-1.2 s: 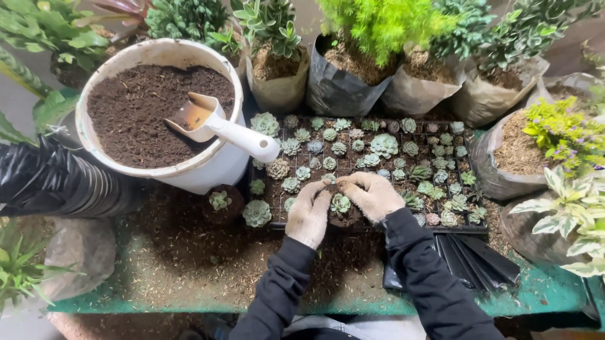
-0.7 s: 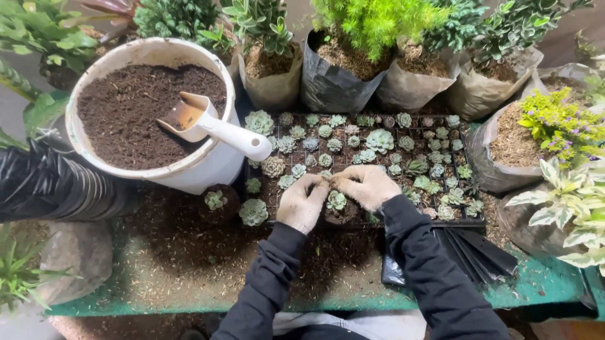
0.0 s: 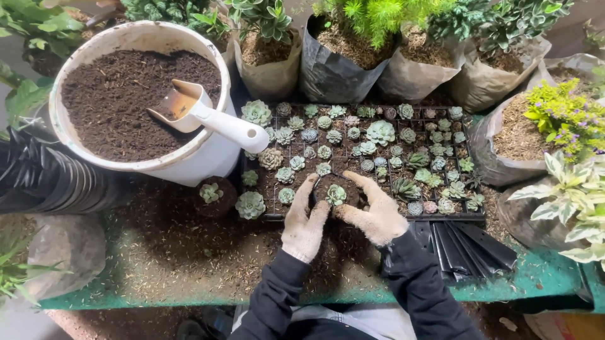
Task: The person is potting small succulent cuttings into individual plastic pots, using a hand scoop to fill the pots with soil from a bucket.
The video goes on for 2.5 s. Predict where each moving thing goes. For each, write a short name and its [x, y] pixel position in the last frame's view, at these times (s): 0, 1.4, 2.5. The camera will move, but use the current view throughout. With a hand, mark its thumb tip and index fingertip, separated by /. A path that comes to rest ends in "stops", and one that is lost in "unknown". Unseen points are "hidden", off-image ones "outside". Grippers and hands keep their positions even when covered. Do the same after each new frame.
left hand: [322, 201]/[314, 174] [330, 205]/[313, 173] [371, 211]/[322, 168]
right hand: [337, 207]/[346, 169] [357, 191]/[351, 171] [347, 172]/[338, 169]

